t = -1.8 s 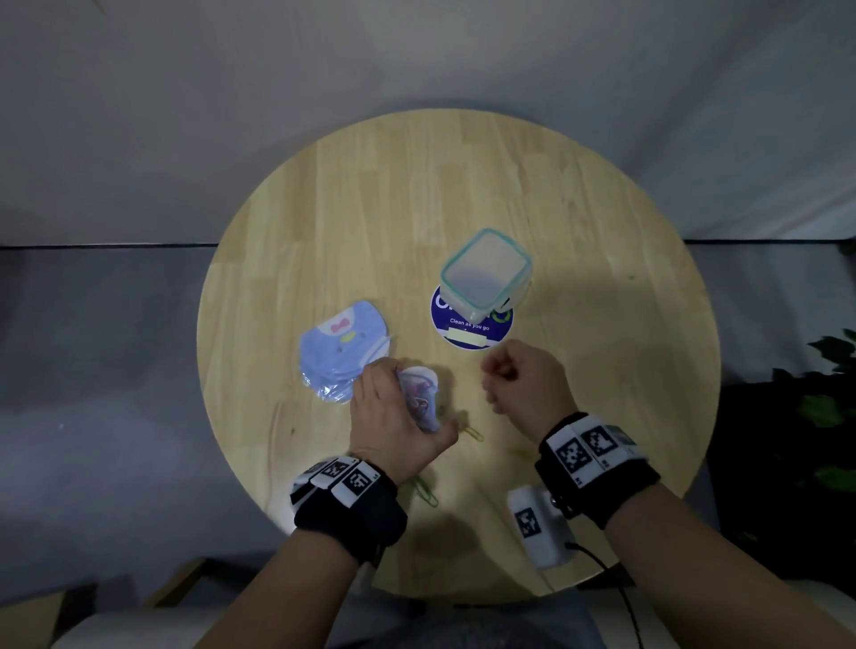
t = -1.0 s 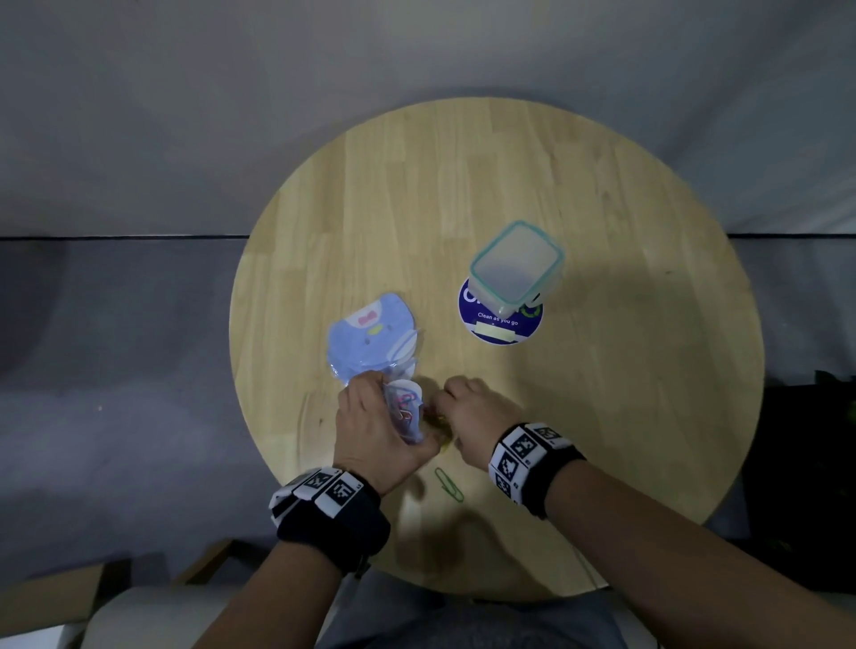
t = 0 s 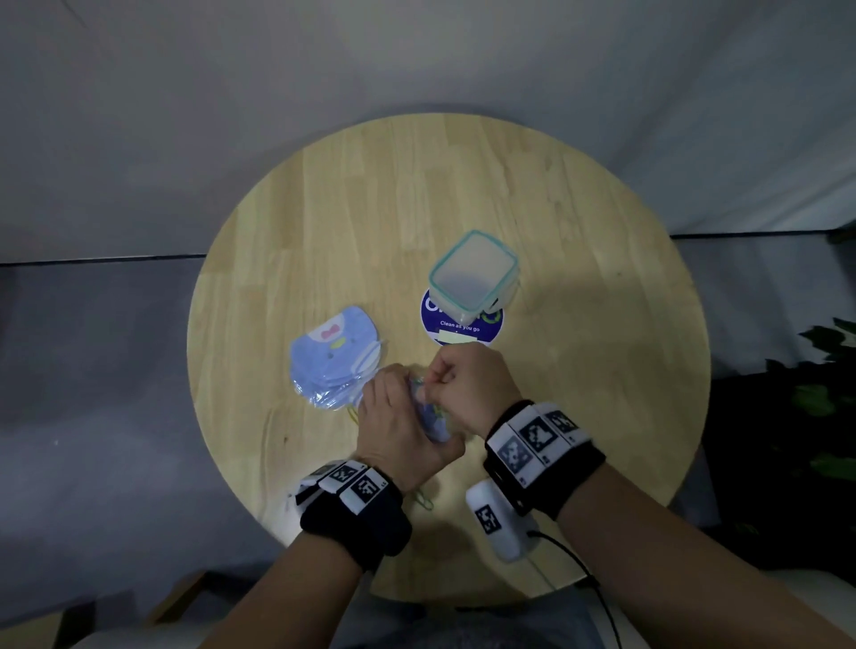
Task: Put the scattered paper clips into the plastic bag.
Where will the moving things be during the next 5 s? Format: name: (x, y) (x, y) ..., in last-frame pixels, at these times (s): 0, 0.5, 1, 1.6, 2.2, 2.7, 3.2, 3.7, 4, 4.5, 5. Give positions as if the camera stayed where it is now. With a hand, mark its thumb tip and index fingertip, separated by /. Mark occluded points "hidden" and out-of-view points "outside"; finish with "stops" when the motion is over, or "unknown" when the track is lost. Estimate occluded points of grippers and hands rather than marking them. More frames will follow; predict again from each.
small clear printed zip bag: (429, 408) (427, 396) (429, 399) (440, 413) (444, 433) (418, 426) (385, 475) (349, 473) (350, 456) (355, 448) (364, 424)
bunch of colored paper clips: hidden hidden (408, 460) (408, 460) (408, 460) (408, 460) (408, 460) (403, 451) (419, 433) (431, 427) (442, 422)
left hand: (461, 435)/(413, 385) (433, 408)/(407, 374) (440, 443)/(430, 392) (440, 447)/(444, 427) (452, 465)/(452, 442) (425, 446)/(422, 427) (388, 497)/(395, 457) (342, 492)/(362, 451) (338, 474)/(357, 442) (346, 463)/(365, 440) (350, 437)/(370, 423)
right hand: (425, 388)/(431, 387) (413, 431)/(412, 390) (453, 399)/(455, 401) (457, 431)/(455, 405) (447, 447)/(438, 437) (513, 418)/(506, 406) (460, 433)/(444, 429) (441, 447)/(405, 427) (459, 556)/(416, 523) (429, 465)/(405, 420) (461, 440)/(447, 388)

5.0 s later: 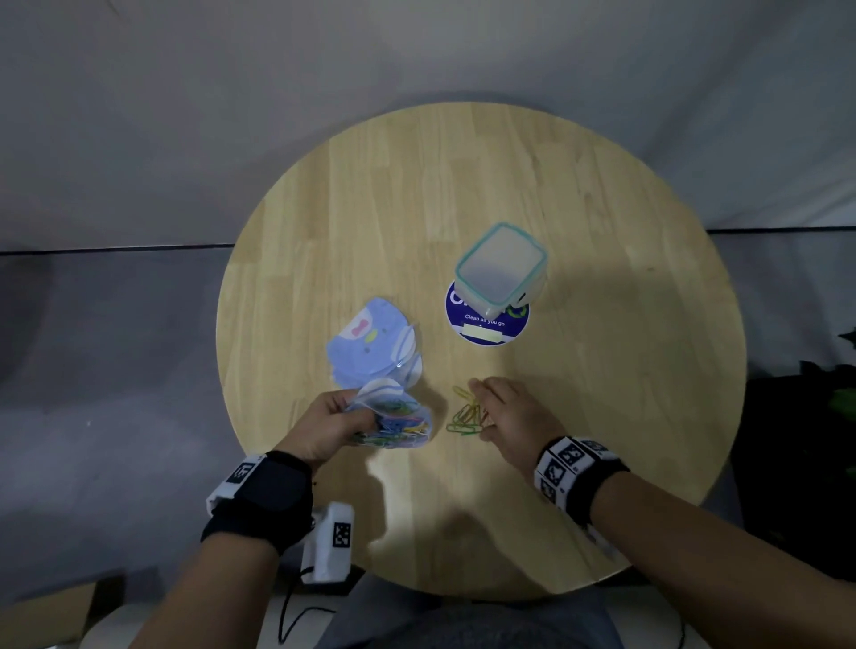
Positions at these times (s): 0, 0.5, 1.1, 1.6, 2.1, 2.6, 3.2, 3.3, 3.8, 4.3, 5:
small clear printed zip bag: (391, 416) (424, 443) (453, 427) (459, 416) (470, 433) (467, 427) (463, 427) (458, 429) (454, 449) (456, 438) (431, 458)
large green paper clip: (440, 491) (440, 491) (440, 491) (440, 491) (440, 491) (440, 491) (440, 491) (440, 491) (440, 491) (440, 491) (460, 404)
bunch of colored paper clips: (467, 416) (459, 406) (480, 398) (467, 393) (455, 388) (455, 388) (455, 388) (455, 388) (455, 388) (455, 388) (446, 388)
left hand: (377, 428)/(396, 414) (411, 455)/(436, 430) (454, 439)/(462, 421) (463, 430)/(468, 412) (484, 448)/(482, 430) (481, 446)/(484, 423) (477, 444)/(479, 416) (469, 447)/(473, 421) (463, 450)/(470, 427) (463, 444)/(471, 422) (435, 464)/(444, 439)
right hand: (484, 435)/(471, 382) (493, 426)/(485, 417) (482, 383)/(478, 380) (480, 386)/(474, 384) (477, 411)/(474, 410) (476, 409)/(466, 400) (475, 416)/(470, 415) (479, 423)/(469, 427) (469, 462)/(465, 456) (458, 443)/(453, 427) (467, 397)/(461, 379)

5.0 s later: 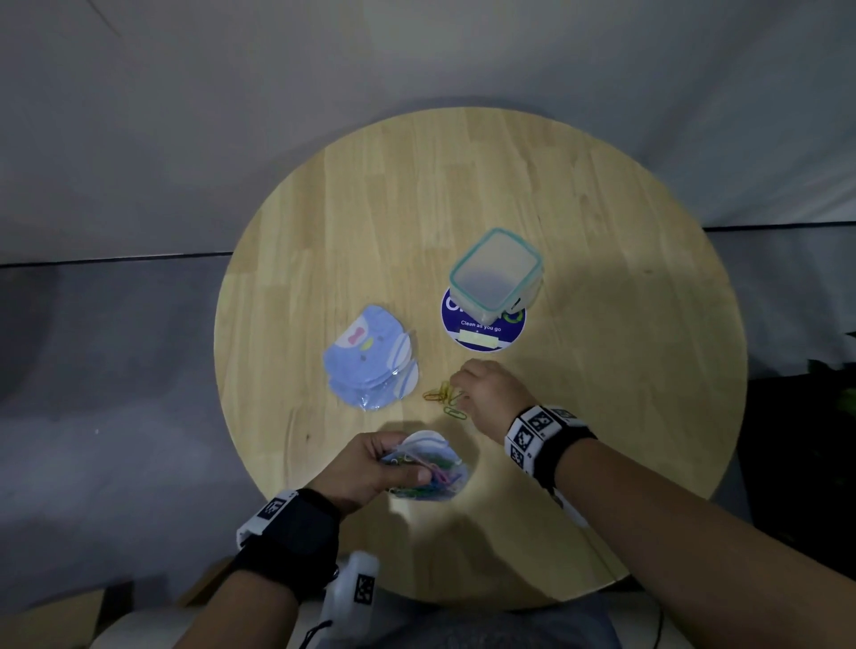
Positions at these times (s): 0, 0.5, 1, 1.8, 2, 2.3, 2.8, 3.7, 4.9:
small clear printed zip bag: (425, 467) (417, 469) (432, 446) (465, 427) (465, 423) (451, 425) (433, 453) (421, 453) (425, 440)
bunch of colored paper clips: (443, 395) (440, 420) (465, 393) (467, 386) (467, 384) (468, 381) (468, 381) (464, 385) hidden
left hand: (429, 474)/(439, 448) (419, 475)/(426, 450) (436, 453)/(444, 428) (469, 436)/(475, 414) (467, 434)/(476, 408) (457, 429)/(464, 414) (435, 460)/(445, 431) (422, 461)/(431, 431) (427, 450)/(434, 424)
right hand: (463, 404)/(457, 385) (469, 415)/(455, 407) (481, 400)/(481, 397) (498, 409)/(465, 391) (500, 393)/(472, 383) (475, 415)/(452, 414) (493, 432)/(508, 419) (477, 416)/(463, 405) (484, 380)/(467, 370)

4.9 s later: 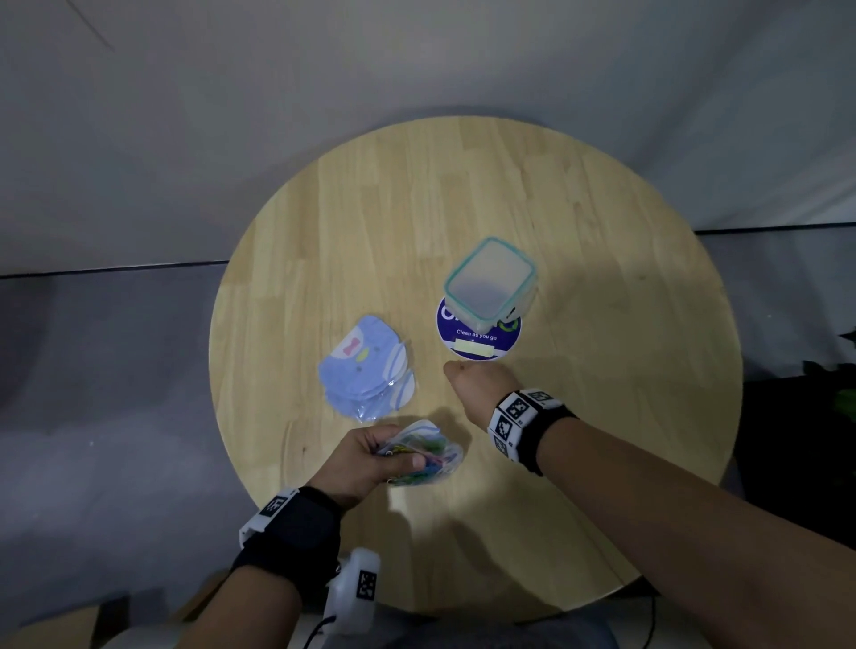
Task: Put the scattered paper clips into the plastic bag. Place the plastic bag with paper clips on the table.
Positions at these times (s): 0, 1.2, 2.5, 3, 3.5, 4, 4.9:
small clear printed zip bag: (421, 452) (432, 443) (463, 442) (468, 427) (461, 407) (458, 407) (465, 405)
left hand: (423, 462)/(430, 435) (433, 445)/(440, 426) (455, 391)/(463, 385) (449, 376)/(460, 371) (458, 425)/(464, 409) (448, 391)/(459, 382) (453, 386)/(466, 384)
right hand: (481, 389)/(463, 380) (459, 393)/(458, 388) (470, 427)/(463, 408) (472, 419)/(462, 400) (467, 421)/(459, 402) (463, 407)/(452, 397) (469, 398)/(458, 393)

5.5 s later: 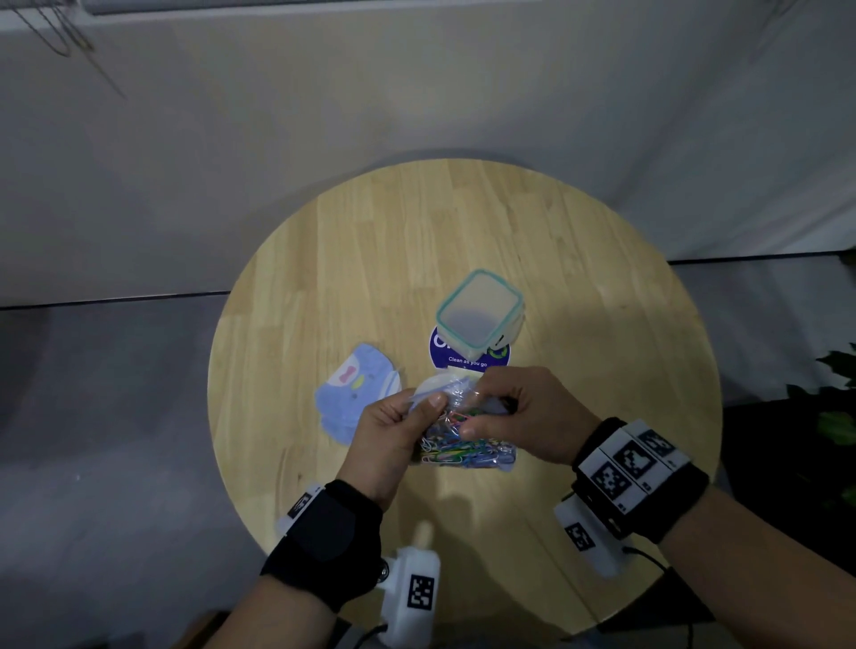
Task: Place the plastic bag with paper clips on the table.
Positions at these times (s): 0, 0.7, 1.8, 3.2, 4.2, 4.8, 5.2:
small clear printed zip bag: (460, 424) (467, 424) (472, 446) (481, 461) (491, 461) (486, 467) (503, 440)
left hand: (441, 397)/(453, 400) (449, 396)/(454, 405) (476, 425)/(480, 417) (455, 431)/(445, 446) (453, 430)/(440, 445) (461, 426)/(442, 443) (446, 409)/(469, 412)
right hand: (461, 431)/(466, 412) (487, 407)/(497, 415) (485, 409)/(490, 416) (496, 429)/(505, 433) (503, 423)/(529, 432) (521, 454)/(539, 460) (529, 423)/(539, 427)

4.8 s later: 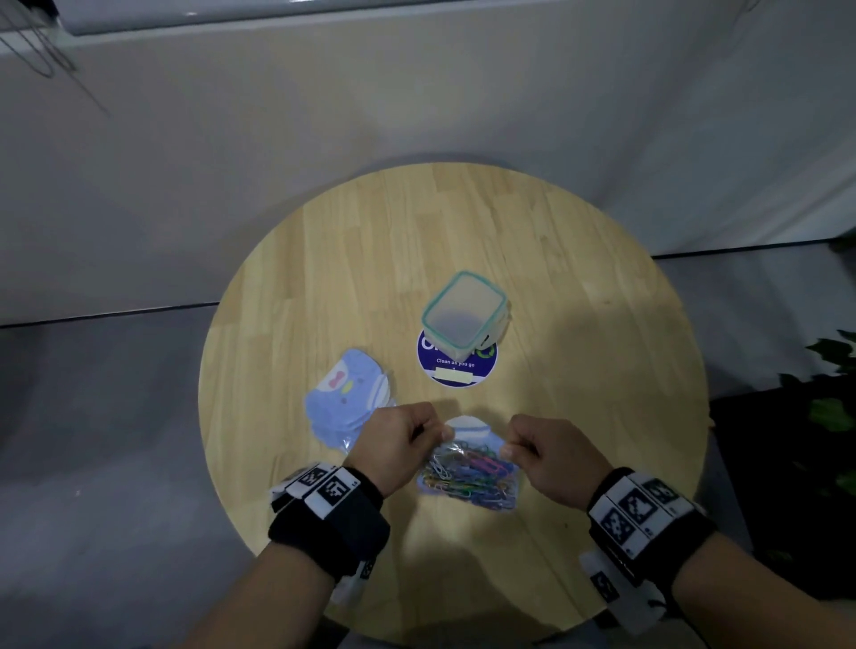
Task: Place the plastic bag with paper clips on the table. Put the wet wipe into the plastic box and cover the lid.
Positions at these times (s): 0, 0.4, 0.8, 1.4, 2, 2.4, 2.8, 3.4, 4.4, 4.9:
small clear printed zip bag: (469, 466) (484, 434) (532, 386) (536, 379) (542, 370) stops
light blue wet wipe packets: (348, 399) (348, 399) (363, 393) (379, 405) (385, 417) (377, 406) (448, 408) (436, 426) (471, 413) (498, 427)
clear plastic box with teal-rimmed lid: (464, 314) (464, 314) (464, 314) (449, 350) (450, 379) (459, 395) (464, 404) (474, 436) (521, 489) (530, 506)
left hand: (446, 426)/(428, 444) (433, 410)/(455, 412) (387, 391)/(345, 351) (401, 406)/(373, 400) (379, 427)/(351, 407) (366, 395)/(372, 411) (438, 411)/(428, 415) (430, 420)/(430, 422) (453, 401)/(448, 404) (469, 411)/(466, 406)
right hand: (506, 451)/(523, 457) (515, 421)/(525, 425) (552, 383)/(561, 370) (449, 365)/(466, 313) (460, 390)/(488, 361) (469, 406)/(486, 374) (490, 385)/(491, 388) (465, 398)/(461, 390) (557, 479)/(544, 461) (557, 485)/(545, 476)

